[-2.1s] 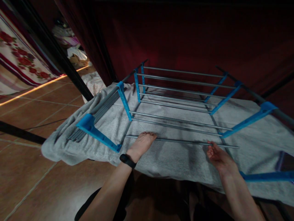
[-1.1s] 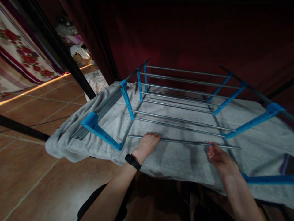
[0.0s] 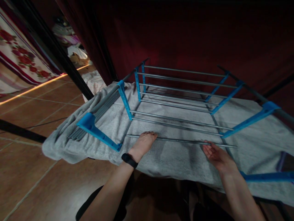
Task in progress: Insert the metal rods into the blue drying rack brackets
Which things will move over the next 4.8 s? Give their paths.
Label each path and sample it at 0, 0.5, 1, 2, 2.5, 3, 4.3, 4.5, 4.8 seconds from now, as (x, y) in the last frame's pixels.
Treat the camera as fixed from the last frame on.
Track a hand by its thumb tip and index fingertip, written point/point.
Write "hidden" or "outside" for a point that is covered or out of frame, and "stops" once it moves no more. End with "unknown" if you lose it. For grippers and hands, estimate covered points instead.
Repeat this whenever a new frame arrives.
left hand: (152, 139)/(156, 140) (150, 137)/(154, 138) (146, 135)/(150, 136) (142, 134)/(145, 134) (141, 133)/(144, 134) (142, 133)/(144, 134) (149, 135)/(151, 136) (152, 136)/(155, 137) (156, 138)/(159, 138)
right hand: (210, 146)/(210, 143) (211, 145)/(212, 143) (215, 146)/(217, 142) (222, 147)/(223, 144) (221, 148)/(223, 144) (225, 146)/(227, 144) (225, 147)/(226, 144) (223, 149)/(223, 143) (219, 146)/(221, 143)

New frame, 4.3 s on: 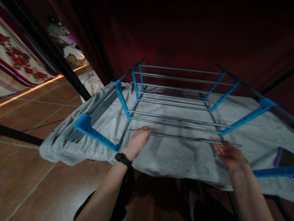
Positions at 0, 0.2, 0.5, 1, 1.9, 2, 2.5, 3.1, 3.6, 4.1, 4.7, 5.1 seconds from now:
gray metal rod: (184, 138) (183, 139) (180, 139) (175, 138) (175, 138) (175, 138) (180, 140) (180, 140) (178, 139) (181, 140) (179, 138) (176, 137)
left hand: (148, 135)/(150, 135) (151, 135)/(154, 136) (155, 137)/(157, 138) (158, 138)/(159, 137) (158, 139)/(162, 138) (157, 139)/(161, 138) (158, 140)/(163, 139) (157, 140)/(163, 139) (156, 140)/(162, 138) (156, 141)/(162, 140) (154, 138)/(160, 138) (151, 137)/(159, 135)
right hand: (224, 144)/(224, 141) (221, 146)/(222, 141) (218, 144)/(220, 141) (216, 145)/(216, 140) (216, 145)/(217, 140) (216, 144)/(217, 140) (221, 144)/(222, 141) (218, 143)/(219, 140) stops

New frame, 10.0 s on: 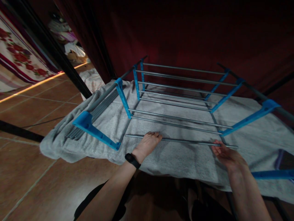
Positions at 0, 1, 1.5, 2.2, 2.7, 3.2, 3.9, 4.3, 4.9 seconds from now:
gray metal rod: (181, 141) (181, 134) (176, 131) (175, 129) (182, 125) (187, 126) (191, 133) (193, 132) (185, 125)
left hand: (155, 140)/(161, 141) (141, 128)/(144, 127) (150, 129)/(152, 129) (158, 130)/(159, 129) (139, 121)/(143, 119) (135, 123)/(140, 119) (142, 127)/(147, 120) (143, 124)/(148, 116) (136, 114)/(135, 113)
right hand: (219, 146)/(221, 142) (223, 144)/(226, 141) (223, 136)/(226, 136) (229, 126)/(232, 130) (234, 130)/(236, 129) unknown

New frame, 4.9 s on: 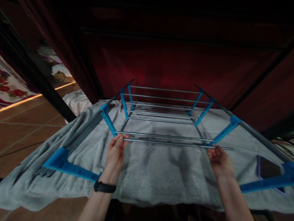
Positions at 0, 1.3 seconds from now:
gray metal rod: (173, 144) (167, 131)
left hand: (123, 137)/(122, 136) (137, 134)/(138, 132)
right hand: (216, 147)/(217, 147) (218, 125)/(215, 126)

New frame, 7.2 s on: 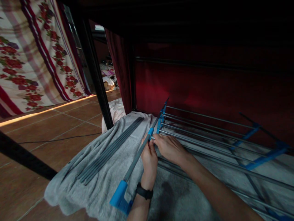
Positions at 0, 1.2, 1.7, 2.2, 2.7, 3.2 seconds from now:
gray metal rod: (209, 157) (224, 159) stops
gray metal rod: hidden hidden (119, 141) (114, 140) (154, 178) outside
left hand: (151, 141)/(154, 140) (82, 176)/(87, 161) (108, 164)/(109, 163) (104, 174)/(99, 182) unknown
right hand: (155, 141)/(154, 142) (196, 219)/(184, 209) outside/(183, 211) outside/(184, 214) outside/(216, 216) outside

